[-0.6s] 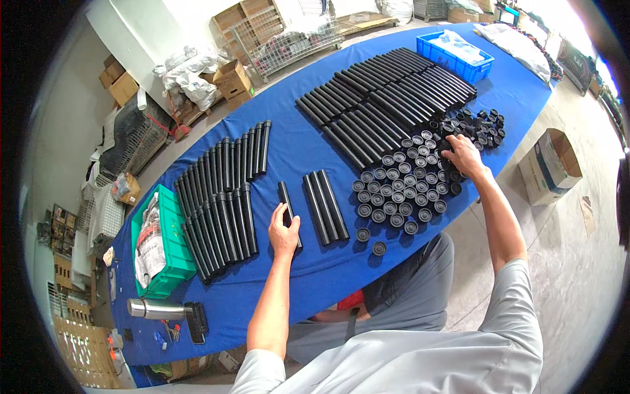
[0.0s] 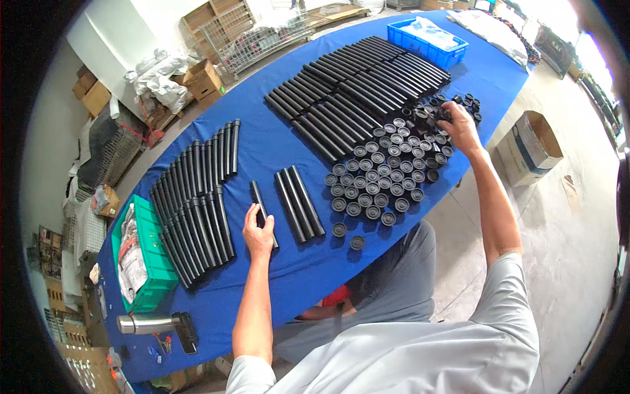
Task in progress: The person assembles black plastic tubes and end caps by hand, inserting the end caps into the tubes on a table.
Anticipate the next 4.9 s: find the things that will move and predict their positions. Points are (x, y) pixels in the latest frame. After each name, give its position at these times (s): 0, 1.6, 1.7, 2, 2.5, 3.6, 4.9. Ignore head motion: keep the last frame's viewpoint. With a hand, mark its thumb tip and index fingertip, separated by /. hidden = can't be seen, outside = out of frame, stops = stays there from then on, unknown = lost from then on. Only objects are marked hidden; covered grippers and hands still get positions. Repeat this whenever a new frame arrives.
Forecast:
round black end cap: (357, 242) (357, 242) (357, 242) (357, 242) (357, 242) (357, 242) (383, 167)
right hand: (440, 126)/(443, 110) (461, 142)/(460, 129) (456, 141)/(456, 130) (437, 151)/(439, 146) (437, 145)/(438, 145) (430, 190)/(431, 183) (383, 172)/(381, 151)

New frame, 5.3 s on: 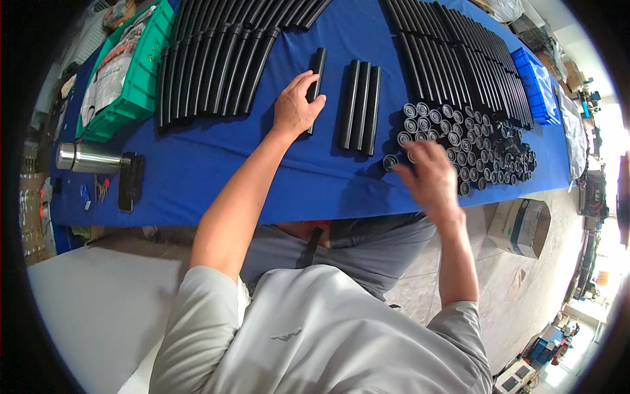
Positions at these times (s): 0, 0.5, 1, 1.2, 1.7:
black plastic tube: (315, 91) (315, 91) (315, 91) (318, 89) (282, 149)
round black end cap: (390, 163) (437, 127) hidden hidden hidden
left hand: (322, 95)/(316, 74) (324, 94)/(318, 74) (330, 94)/(322, 74) (328, 98)/(321, 73) (283, 147)/(282, 115)
right hand: (400, 168)/(408, 142) (435, 134)/(440, 110) (439, 123)/(449, 100) (378, 161)/(382, 150) (313, 186)/(310, 167)

